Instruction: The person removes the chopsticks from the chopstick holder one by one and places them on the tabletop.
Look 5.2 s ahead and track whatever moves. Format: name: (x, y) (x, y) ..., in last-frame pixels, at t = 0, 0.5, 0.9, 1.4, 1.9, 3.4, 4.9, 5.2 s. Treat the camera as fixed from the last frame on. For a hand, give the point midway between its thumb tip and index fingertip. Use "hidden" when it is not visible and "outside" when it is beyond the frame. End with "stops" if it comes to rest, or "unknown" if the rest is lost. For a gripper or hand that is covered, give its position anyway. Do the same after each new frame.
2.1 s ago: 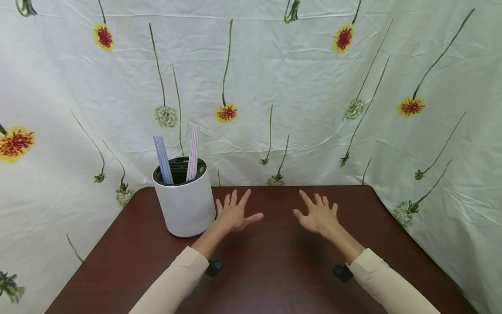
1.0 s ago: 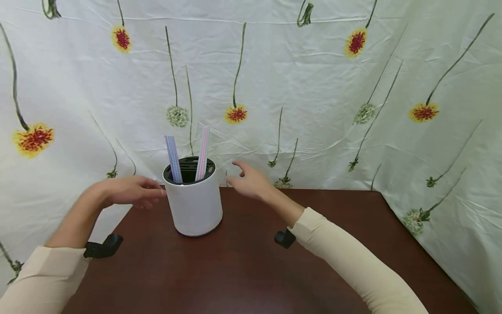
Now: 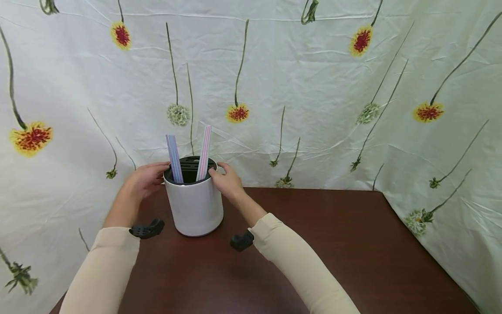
white cylindrical chopstick holder: (195, 198) (206, 201) (234, 206) (268, 210) stops
pale green chopstick: hidden hidden hidden hidden hidden (327, 142) (405, 243) (405, 245)
left hand: (160, 163) (174, 168) (204, 173) (238, 176) (243, 176) stops
right hand: (204, 165) (216, 168) (246, 174) (281, 177) (289, 169) (320, 125) (389, 229) (389, 232)

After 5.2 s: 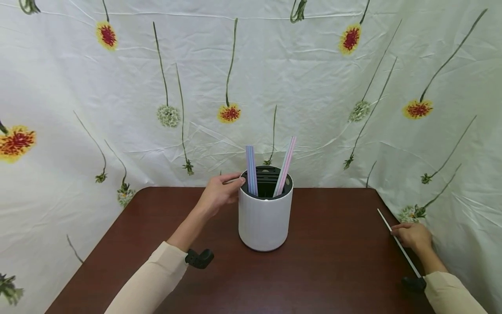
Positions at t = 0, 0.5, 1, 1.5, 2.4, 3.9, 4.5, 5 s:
pink chopstick: hidden hidden hidden (287, 164) (316, 138) (384, 233) (381, 239) (380, 240)
right hand: (382, 229) (366, 206) (301, 169) (276, 171) (307, 130) (372, 219) (367, 225) (366, 223)

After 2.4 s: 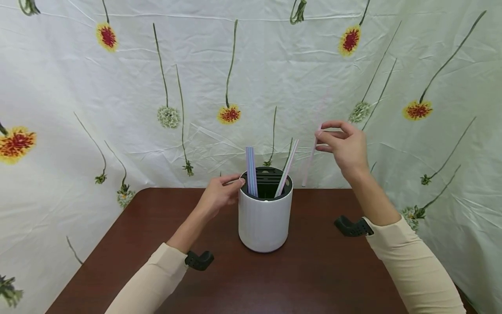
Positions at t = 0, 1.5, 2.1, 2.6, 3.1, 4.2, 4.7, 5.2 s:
pink chopstick: (316, 140) (384, 234) (381, 240) (380, 241) hidden (380, 241) stops
pink chopstick: hidden hidden hidden hidden hidden (291, 164) (328, 143) (370, 178)
right hand: (307, 131) (372, 220) (367, 226) (366, 224) (319, 177) (281, 164) (322, 133) (361, 165)

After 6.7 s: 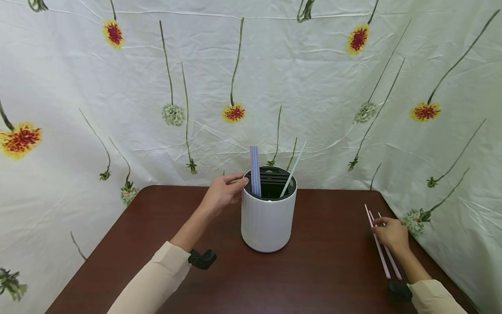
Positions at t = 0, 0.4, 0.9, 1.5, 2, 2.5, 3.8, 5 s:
pale green chopstick: (293, 169) (293, 169) (293, 169) (293, 169) (293, 169) (292, 170) (354, 172) (372, 235)
right hand: (364, 224) (363, 227) (361, 219) (312, 173) (283, 170) (281, 172) (347, 161) (359, 218)

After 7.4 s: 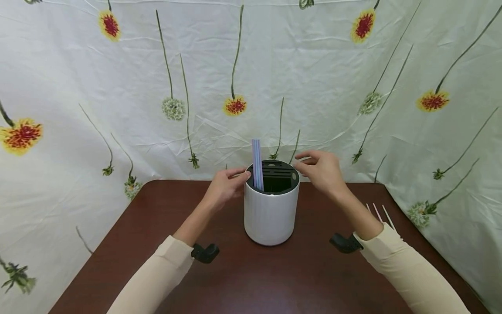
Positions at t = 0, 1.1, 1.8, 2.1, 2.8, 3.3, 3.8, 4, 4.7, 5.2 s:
purple chopstick: hidden (261, 165) (283, 136) (315, 127) (366, 176) (372, 215) (369, 228) (369, 230) (366, 236) (366, 236)
right hand: (284, 161) (250, 170) (275, 123) (306, 111) (356, 156) (360, 192) (356, 207) (354, 210) (352, 215) (330, 182)

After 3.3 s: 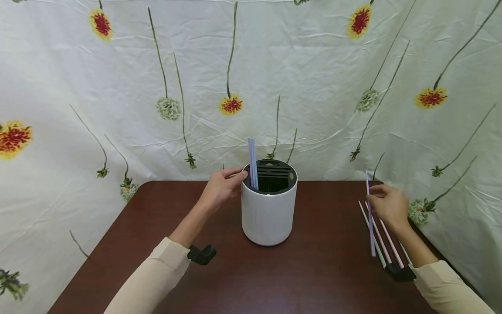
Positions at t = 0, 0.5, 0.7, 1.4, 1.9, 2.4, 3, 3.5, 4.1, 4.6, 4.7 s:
purple chopstick: (370, 214) (367, 227) (367, 229) (364, 234) stops
blue chopstick: hidden hidden hidden hidden hidden hidden (255, 165) (255, 165) (284, 138) (340, 154) (348, 162)
right hand: (358, 191) (354, 205) (352, 208) (350, 214) (327, 181) (262, 162) (245, 170) (245, 171) (276, 128) (333, 135) (340, 142)

